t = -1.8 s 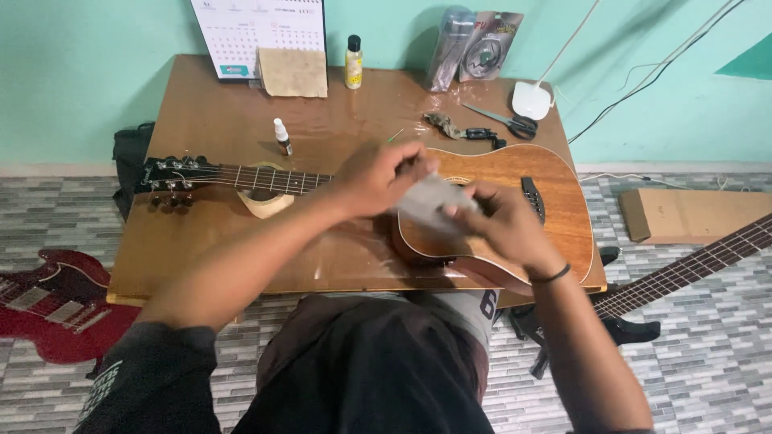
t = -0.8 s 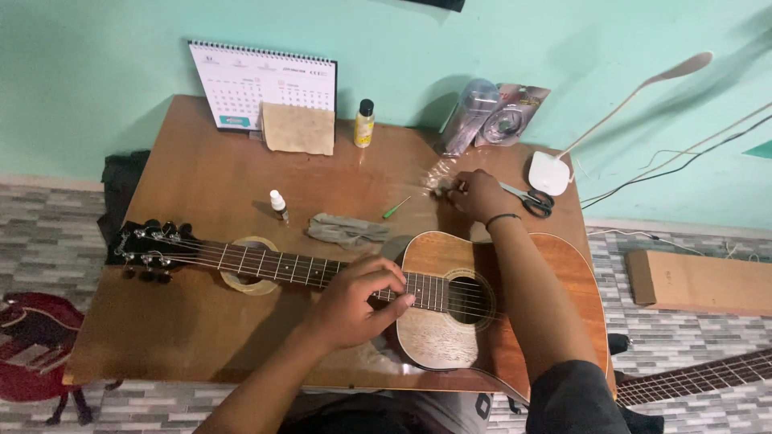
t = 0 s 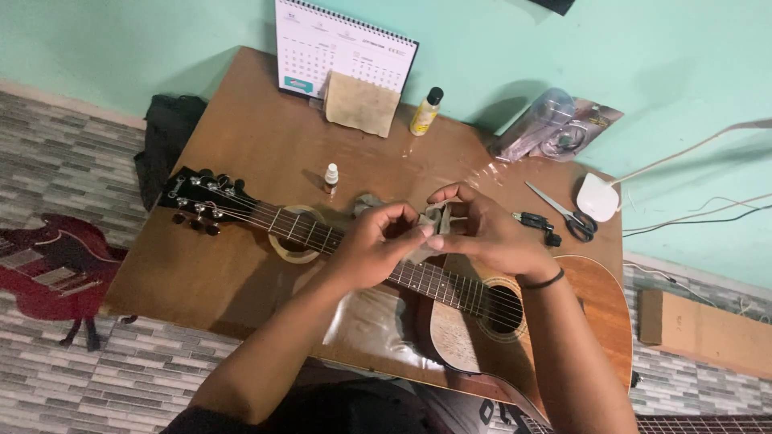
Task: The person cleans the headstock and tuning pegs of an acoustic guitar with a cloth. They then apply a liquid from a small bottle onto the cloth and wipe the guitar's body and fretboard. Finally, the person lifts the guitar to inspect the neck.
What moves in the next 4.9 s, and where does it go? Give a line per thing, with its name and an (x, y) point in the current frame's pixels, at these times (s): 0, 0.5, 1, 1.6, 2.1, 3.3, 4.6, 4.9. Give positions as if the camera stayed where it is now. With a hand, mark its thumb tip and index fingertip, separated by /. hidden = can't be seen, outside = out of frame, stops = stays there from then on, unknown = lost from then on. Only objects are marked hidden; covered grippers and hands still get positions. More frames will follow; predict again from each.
small olive-grey cloth: (432, 229) (390, 257) (379, 264) (393, 245) (390, 269) (391, 305) (326, 292) (390, 329)
small spray bottle with white top: (330, 180) (330, 180) (330, 180) (330, 180) (330, 180) (330, 180) (419, 242) (505, 363)
left hand: (430, 231)/(419, 240) (358, 217)/(387, 216) (305, 231)/(406, 205) (312, 230)/(407, 225) (328, 236)/(415, 232) (331, 253)/(421, 256) (244, 244)/(358, 223) (330, 268)/(433, 267)
right hand: (432, 244)/(430, 204) (423, 248)/(409, 198) (408, 249)/(411, 239) (398, 267)/(396, 261) (396, 308)/(403, 301) (413, 287)/(425, 260) (434, 250)/(398, 250) (558, 344)/(489, 377)

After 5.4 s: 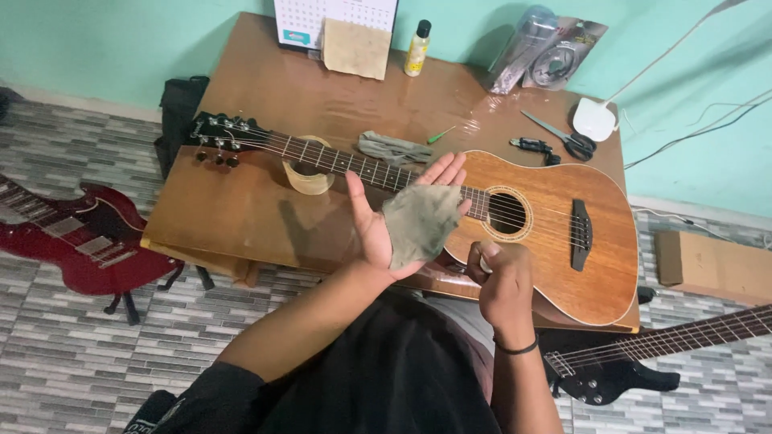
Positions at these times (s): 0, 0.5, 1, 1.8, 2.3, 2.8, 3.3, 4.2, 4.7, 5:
small olive-grey cloth: (421, 223) (413, 222) (357, 225) (355, 168) (422, 204) (474, 259) (483, 198) (507, 201) (575, 227) (574, 223)
small spray bottle with white top: (487, 262) (473, 261) (506, 135) (428, 105) stops
left hand: (341, 176)/(450, 155) (332, 176)/(443, 148) (310, 157)/(327, 203) (282, 131)/(366, 110) (413, 165)/(451, 147) (481, 235)/(502, 242) (449, 228)/(457, 193) (430, 164)/(411, 182) (427, 163)/(410, 185) (430, 162)/(405, 186)
right hand: (485, 240)/(481, 285) (475, 239)/(473, 278) (479, 124)/(488, 159) (414, 119)/(420, 105) (469, 170)/(481, 159) (495, 249)/(493, 249) (490, 238)/(501, 201) (453, 206)/(480, 174) (541, 237)/(581, 210) (549, 224)/(585, 203)

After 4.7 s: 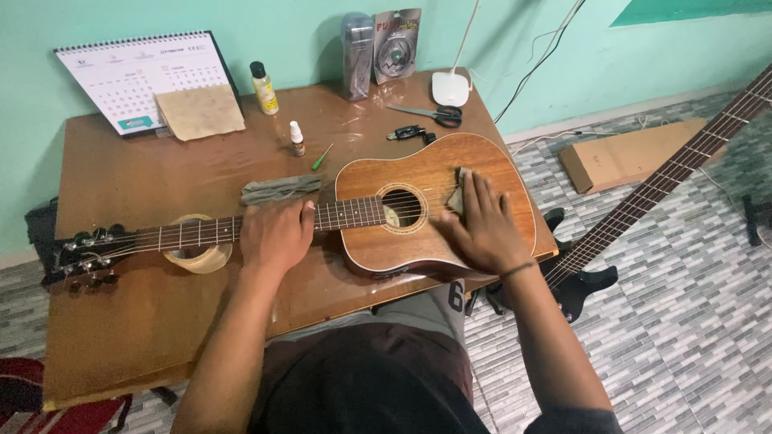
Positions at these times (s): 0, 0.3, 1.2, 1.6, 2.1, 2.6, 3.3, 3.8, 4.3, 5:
small olive-grey cloth: (460, 195) (460, 192) (472, 200) (472, 185) (461, 182) (452, 215) (445, 253) (459, 256) (465, 231) (451, 198)
left hand: (304, 198)/(300, 224) (307, 196)/(296, 227) (306, 201)/(295, 231) (305, 199)/(297, 227) (305, 200)/(296, 227) (307, 202)/(297, 229) (443, 248)/(441, 239) (444, 263)/(450, 246) (452, 227)/(452, 222) (414, 172)/(398, 139)
right hand: (436, 218)/(460, 178) (438, 203)/(462, 170) (438, 238)/(463, 198) (416, 212)/(444, 175) (408, 209)/(435, 175) (468, 215)/(475, 194) (453, 257)/(474, 235) (463, 268)/(485, 223) (478, 240)/(479, 234) (461, 179)/(459, 161)

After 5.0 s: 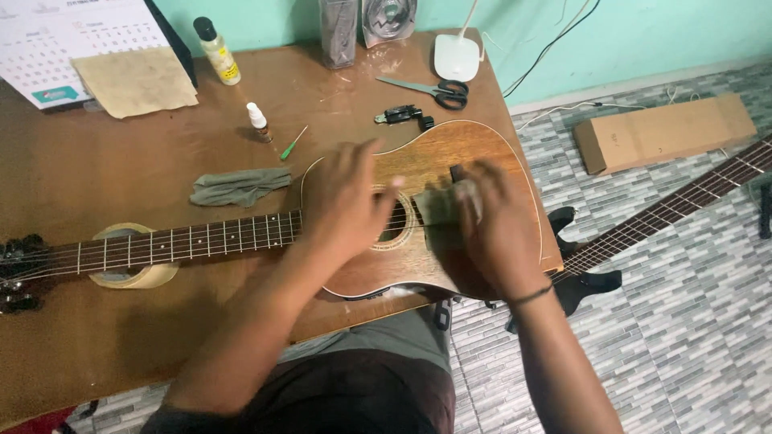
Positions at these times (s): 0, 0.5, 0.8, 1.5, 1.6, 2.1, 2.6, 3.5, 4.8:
small olive-grey cloth: (444, 215) (417, 211) (395, 202) (353, 215) (326, 225) (134, 251) (49, 258) (48, 257) (123, 251)
left hand: (400, 185)/(382, 140) (295, 213)/(274, 197) (295, 210)/(274, 195) (183, 234)/(174, 208) (111, 249)/(100, 223) (101, 269)/(109, 268) (128, 278)/(109, 254) (139, 257)/(122, 239) (127, 293)/(97, 253)
right hand: (459, 193)/(458, 169) (370, 267)/(398, 197) (346, 249)/(377, 184) (312, 259)/(341, 197) (278, 274)/(314, 205) (102, 326)/(122, 232) outside/(25, 244) (35, 341)/(44, 245) (97, 301)/(116, 231)

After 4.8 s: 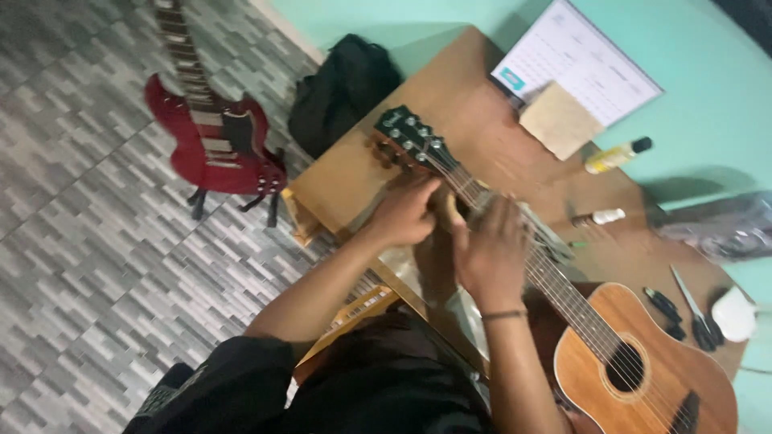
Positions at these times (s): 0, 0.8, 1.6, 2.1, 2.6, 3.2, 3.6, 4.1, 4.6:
small olive-grey cloth: (497, 212) (532, 242) (588, 291) (605, 314) (628, 340) (679, 398) outside outside (708, 432)
left hand: (434, 217)/(447, 180) (434, 216)/(449, 180) (437, 212)/(439, 169) (437, 211)/(445, 169) (433, 204)/(445, 176) (626, 363)/(639, 330) (615, 367)/(632, 323) (613, 366)/(631, 324) (599, 347)/(615, 304)
right hand: (451, 218)/(500, 196) (468, 256)/(518, 226) (513, 289)/(563, 269) (536, 304)/(582, 289) (551, 328)/(601, 303) (618, 375)/(643, 353) (666, 415)/(697, 407) (662, 412)/(694, 405) (677, 424)/(704, 416)

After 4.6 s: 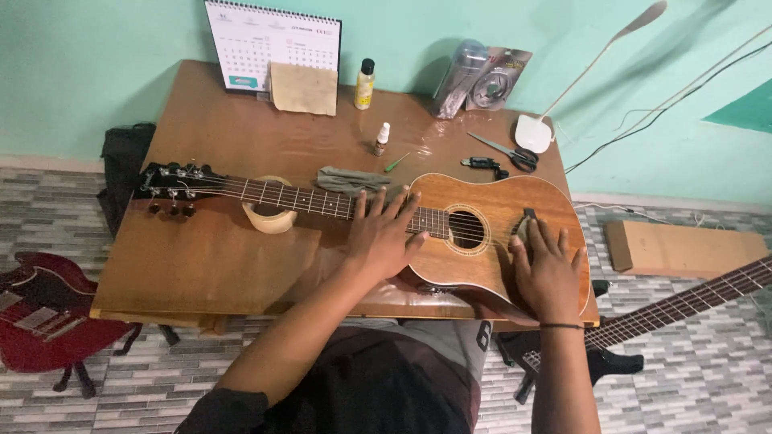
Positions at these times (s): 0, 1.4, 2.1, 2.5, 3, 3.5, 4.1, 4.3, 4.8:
light grey cloth: (352, 180) (352, 180) (352, 180) (360, 182) (376, 184) (413, 270) (420, 282) (428, 286) (426, 215)
small olive-grey cloth: (526, 233) (379, 177) (345, 138) (341, 146) stops
left hand: (425, 235)/(417, 195) (380, 179)/(382, 170) (341, 146)/(336, 141) (332, 172)/(325, 171) (377, 172)/(372, 174) (401, 281)/(418, 247) (410, 274)/(419, 274) (403, 260)/(417, 258) (381, 188)/(372, 194)
right hand: (514, 242)/(531, 222) (458, 346)/(463, 315) (464, 303)/(446, 291) (460, 365)/(454, 343) (477, 266)/(472, 262) (433, 290)/(444, 278) (448, 300)/(450, 292) (454, 291)/(453, 271) (392, 228)/(398, 196)

